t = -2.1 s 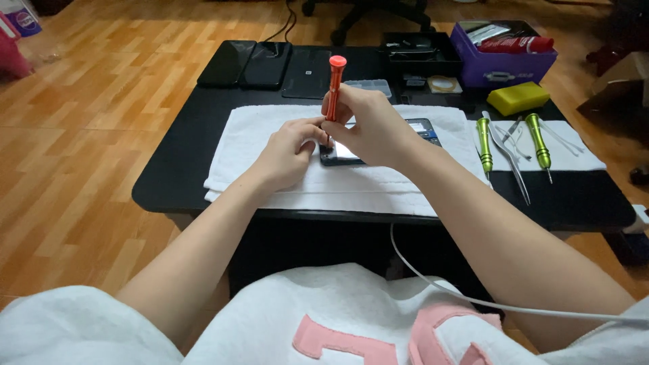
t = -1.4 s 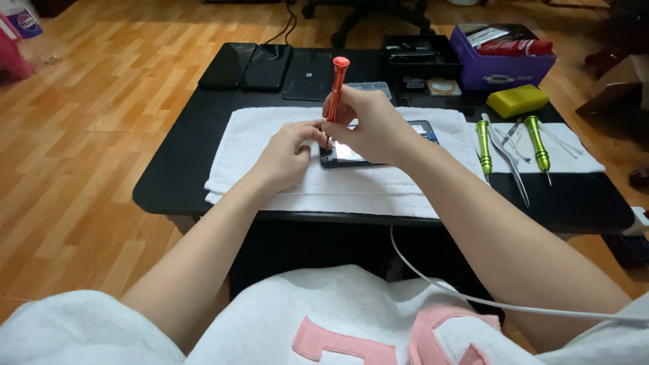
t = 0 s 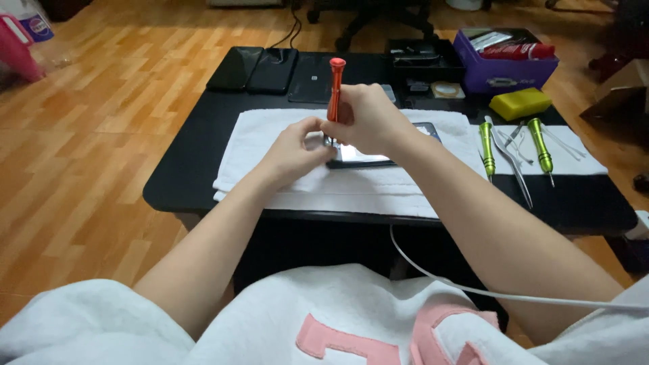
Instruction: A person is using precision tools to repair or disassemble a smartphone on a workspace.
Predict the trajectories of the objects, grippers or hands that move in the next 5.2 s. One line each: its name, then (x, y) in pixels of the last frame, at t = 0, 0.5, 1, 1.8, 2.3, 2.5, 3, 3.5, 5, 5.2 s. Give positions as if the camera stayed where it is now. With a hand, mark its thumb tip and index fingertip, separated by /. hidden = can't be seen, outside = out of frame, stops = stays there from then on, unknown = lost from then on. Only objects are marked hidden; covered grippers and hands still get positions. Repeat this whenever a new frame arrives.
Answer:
left hand: (340, 152)/(337, 135) (344, 148)/(338, 142) (334, 149)/(337, 140) (325, 124)/(331, 121) (326, 124)/(332, 122) (329, 121)/(333, 123) (328, 125)/(333, 116) (330, 125)/(332, 123) stops
right hand: (327, 130)/(329, 120) (323, 125)/(344, 48) (328, 131)/(328, 57) (324, 129)/(320, 63) (323, 128)/(328, 60) (328, 125)/(331, 58) (323, 129)/(328, 62) stops

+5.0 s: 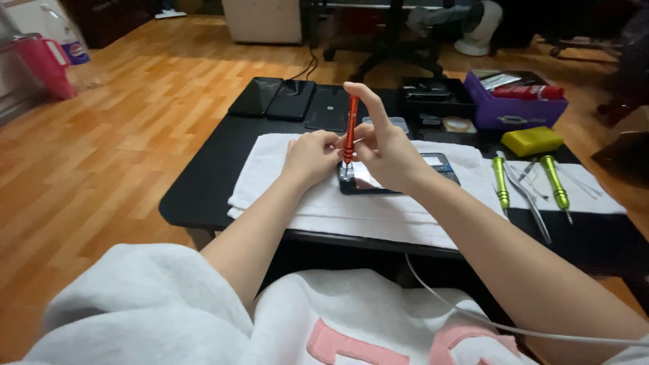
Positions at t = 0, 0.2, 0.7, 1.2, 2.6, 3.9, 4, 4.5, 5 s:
right hand: (353, 147)/(348, 85) (348, 150)/(345, 85) (339, 153)/(335, 89) (346, 149)/(340, 89) (344, 146)/(348, 84) (343, 146)/(357, 83) (343, 145)/(357, 82) (346, 147)/(359, 82) (345, 144)/(362, 84)

